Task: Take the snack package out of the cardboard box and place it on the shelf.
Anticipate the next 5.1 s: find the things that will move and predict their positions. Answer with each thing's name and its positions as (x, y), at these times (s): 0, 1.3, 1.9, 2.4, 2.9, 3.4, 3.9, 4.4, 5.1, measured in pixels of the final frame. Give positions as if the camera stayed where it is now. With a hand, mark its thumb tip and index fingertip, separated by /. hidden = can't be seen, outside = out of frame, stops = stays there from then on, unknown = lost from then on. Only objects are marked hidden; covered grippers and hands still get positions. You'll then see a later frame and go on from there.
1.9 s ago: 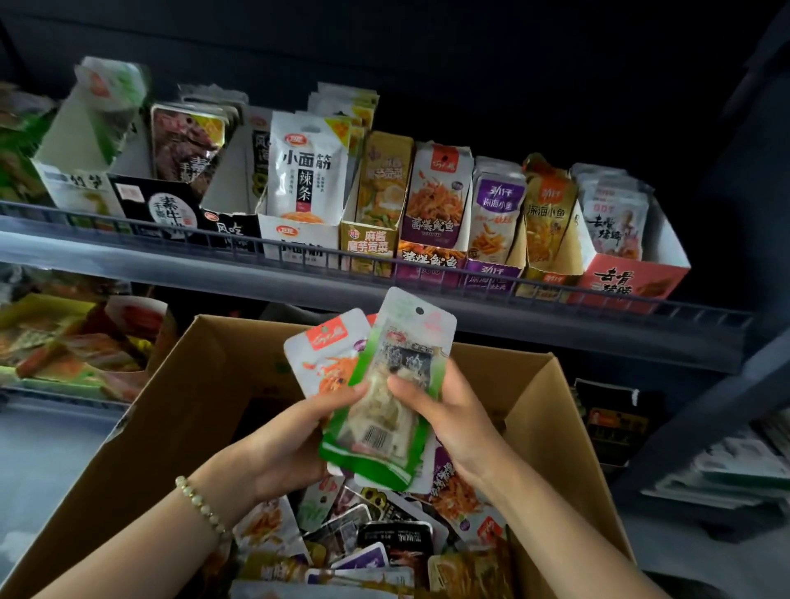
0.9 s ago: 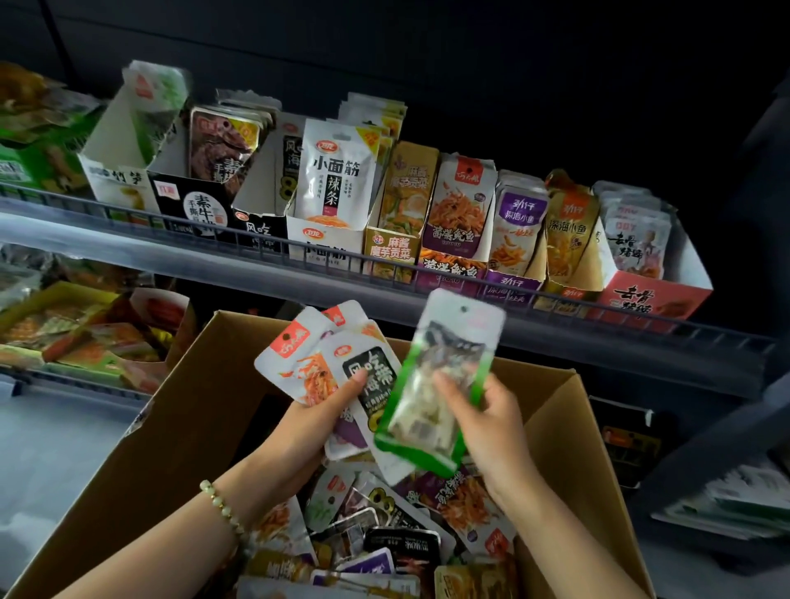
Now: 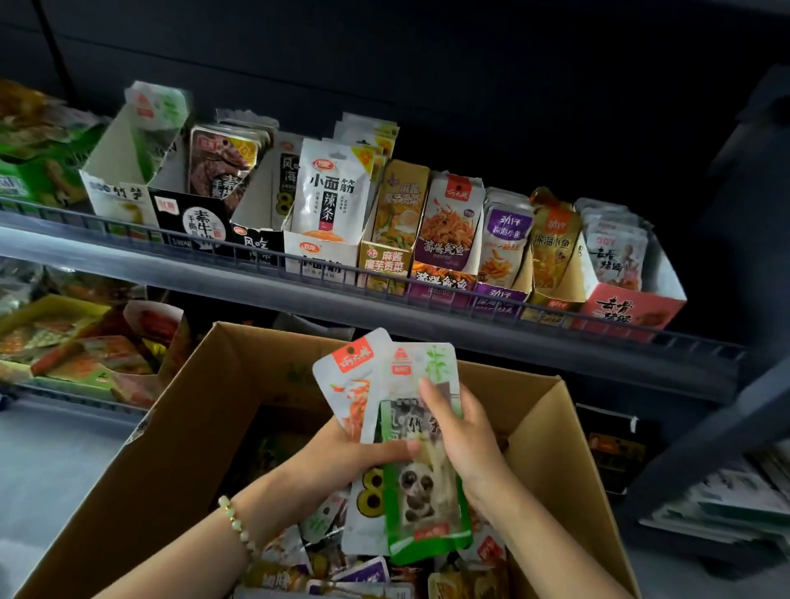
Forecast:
green bamboo shoot snack packet: (422, 455) (147, 77) (149, 135) stops
white and black kelp snack packet: (367, 482) (9, 123) (48, 153) (207, 142) (286, 129) (283, 179) stops
purple and white squid snack packets: (349, 389) outside outside (100, 108) (148, 125) (189, 153) (258, 158) (415, 207) (532, 261)
white and purple fish snack packet: hidden hidden hidden hidden hidden hidden hidden (365, 259) (489, 228)
left hand: (417, 445)/(417, 418) (26, 112)/(31, 116) (66, 139)/(74, 145) (129, 105)/(148, 113) (176, 127)/(183, 137) (204, 154)/(208, 163) (276, 177)/(273, 154) (418, 208)/(403, 209) (518, 248)/(498, 244)
right hand: (416, 383)/(410, 377) (153, 60)/(180, 62) (146, 67)/(139, 62) (225, 106)/(234, 108) (296, 97)/(307, 90) (292, 145)/(288, 138) (221, 118)/(266, 84) (411, 168)/(434, 138) (548, 260)/(538, 246)

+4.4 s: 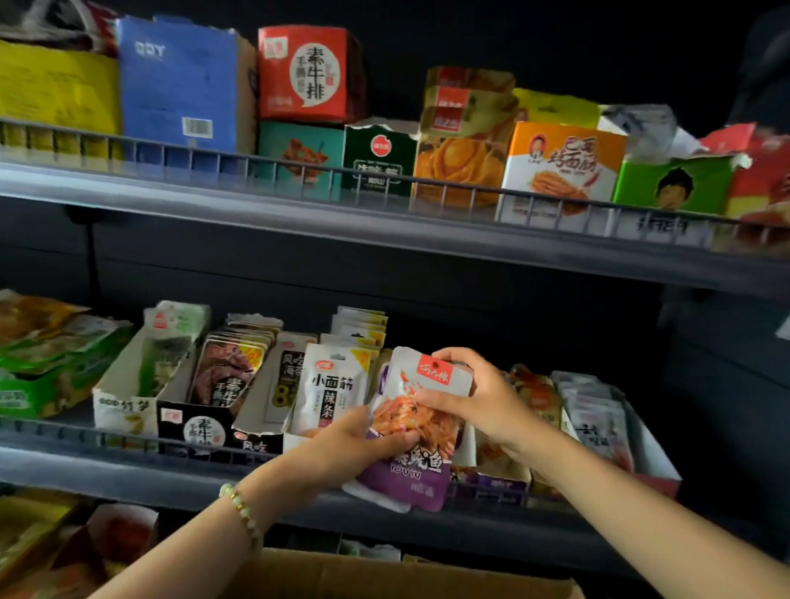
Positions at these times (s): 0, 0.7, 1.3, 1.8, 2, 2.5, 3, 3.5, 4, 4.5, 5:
purple and white squid snack packets: (417, 427) (532, 465) (500, 401) (445, 401) (442, 411) (443, 404) stops
white and purple fish snack packet: (375, 492) (481, 441) (424, 417) (381, 393) (380, 399) (406, 408) (506, 414) (521, 405) (497, 435) stops
left hand: (421, 435)/(405, 422) (515, 458)/(496, 449) (441, 403)/(432, 414) (392, 379)/(385, 386) (389, 386)/(383, 392) (418, 401)/(411, 396) (515, 443)/(507, 433) (494, 459)/(490, 444) (485, 469)/(482, 465) (440, 592)/(438, 557) outside
right hand: (412, 397)/(427, 359) (546, 469)/(532, 444) (515, 408)/(514, 383) (449, 401)/(447, 377) (446, 407)/(437, 373) (445, 353)/(439, 346) (517, 395)/(503, 388) (521, 388)/(525, 382) (492, 417)/(486, 388) (512, 512)/(495, 485) outside

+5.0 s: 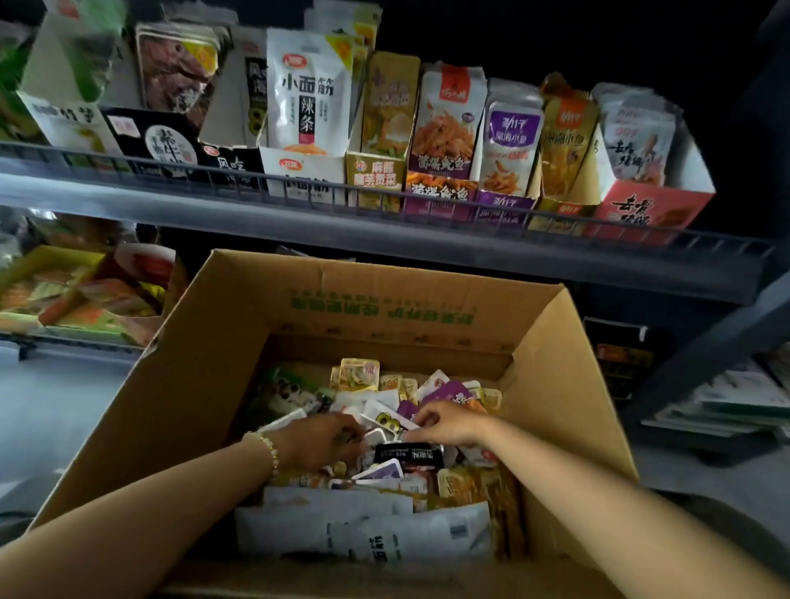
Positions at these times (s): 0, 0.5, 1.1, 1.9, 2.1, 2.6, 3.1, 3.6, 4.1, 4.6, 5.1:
dark vegetarian steak snack packets: (407, 455) (381, 448) (410, 393) (425, 361) (416, 350) (384, 370) (413, 343) (412, 340) (396, 321) (404, 333) (394, 326)
left hand: (368, 444)/(364, 431) (364, 435)/(364, 436) (382, 360)/(312, 284) (392, 339)/(398, 322) (388, 318)/(384, 305) (369, 353)/(370, 342) (383, 370)/(406, 334) (370, 341)/(366, 338) (366, 295)/(374, 300) (364, 333)/(363, 318) (370, 314)/(401, 331)
right hand: (399, 435)/(412, 421) (378, 454)/(384, 438) (420, 344)/(425, 352) (450, 304)/(446, 307) (438, 305)/(443, 300) (420, 351)/(436, 298) (432, 322)/(429, 305) (444, 323)/(441, 302) (423, 338)/(419, 323) (424, 333)/(414, 315) (411, 319)/(397, 313)

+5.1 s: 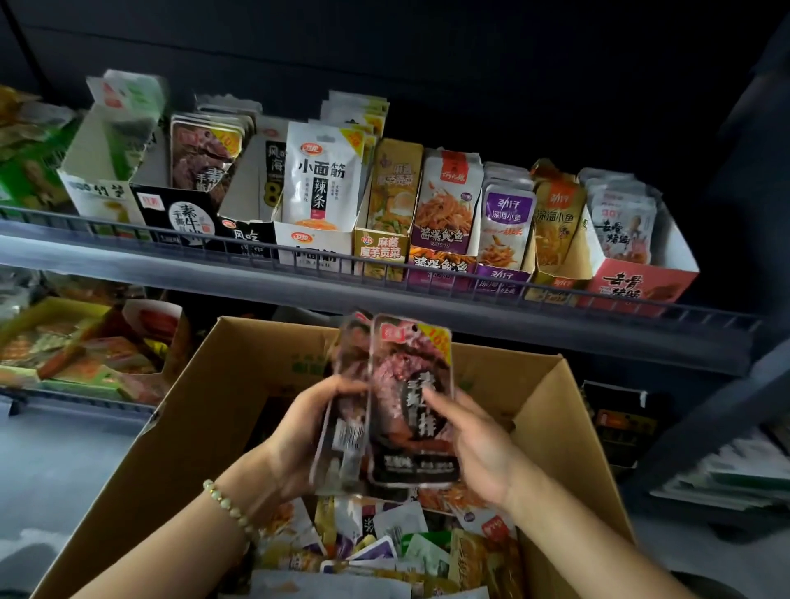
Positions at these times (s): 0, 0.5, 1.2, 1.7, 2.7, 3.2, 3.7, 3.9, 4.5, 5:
dark vegetarian steak snack packets: (397, 401) (385, 398) (416, 388) (394, 392) (205, 164) (201, 95) (185, 159) (190, 161) stops
left hand: (375, 388)/(405, 407) (357, 357)/(375, 360) (400, 382)/(422, 392) (351, 337)/(388, 372) (176, 177)/(180, 189) (142, 143)/(135, 129) (187, 192)/(192, 194) (188, 191)/(192, 187) (268, 338)/(281, 316) (389, 541)/(372, 534)
right hand: (415, 395)/(400, 382) (412, 390)/(417, 373) (425, 368)/(429, 365) (395, 389)/(398, 370) (234, 117)/(234, 120) (210, 96)/(245, 76) (196, 178)/(183, 113) (197, 178)/(185, 111) (376, 363)/(358, 325) (407, 542)/(415, 515)

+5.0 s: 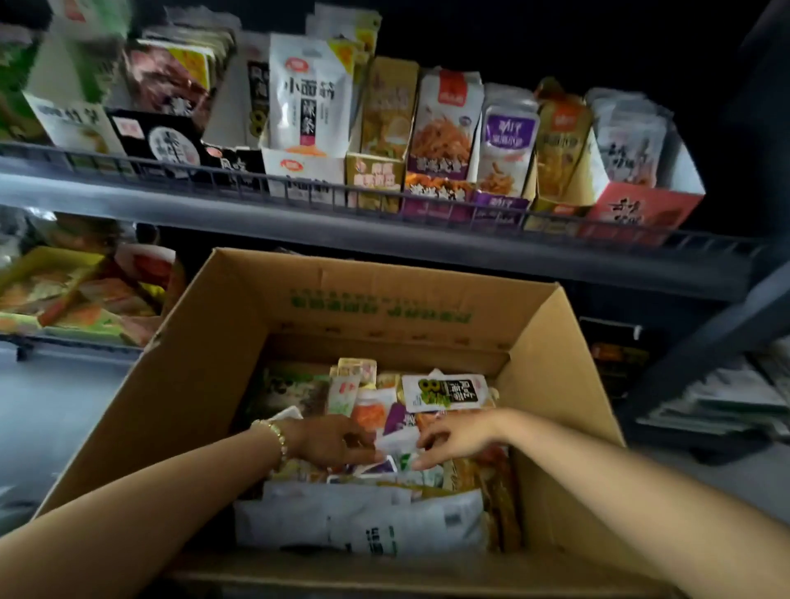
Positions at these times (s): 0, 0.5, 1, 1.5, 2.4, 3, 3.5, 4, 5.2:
white spicy gluten strip packets: (360, 519) (361, 536) (362, 444) (392, 324) (407, 299) (414, 306) (392, 324) (430, 247) (320, 63)
left hand: (390, 458)/(373, 456) (366, 516)/(366, 484) (358, 403)/(341, 417) (321, 264)/(326, 288) (346, 268)/(363, 269) (366, 276)/(392, 286) (404, 302)/(406, 292) (418, 298)/(403, 259) (294, 157)/(297, 150)
right hand: (406, 460)/(413, 440) (403, 525)/(397, 489) (397, 411)/(401, 412) (472, 289)/(468, 293) (455, 288)/(446, 283) (447, 293)/(459, 279) (405, 307)/(412, 262) (428, 251)/(425, 233) (312, 83)/(323, 56)

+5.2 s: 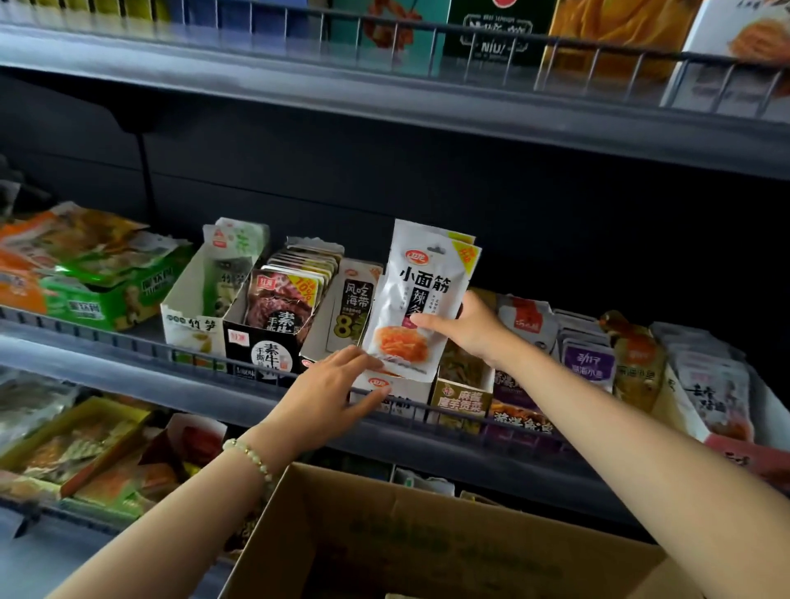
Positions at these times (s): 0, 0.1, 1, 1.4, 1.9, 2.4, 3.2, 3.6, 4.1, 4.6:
white spicy gluten strip packets: (420, 300) (417, 304) (409, 327) (405, 323) (402, 337) stops
left hand: (394, 390)/(387, 368) (393, 391)/(386, 371) (393, 390)/(385, 366) (396, 391)/(397, 366) (414, 429)/(404, 396) outside outside outside (492, 592)/(474, 585) outside
right hand: (411, 317)/(420, 293) (407, 321)/(418, 300) (400, 332)/(407, 313) (394, 327)/(409, 303) (450, 342)/(467, 305) outside outside outside outside outside/(541, 545)

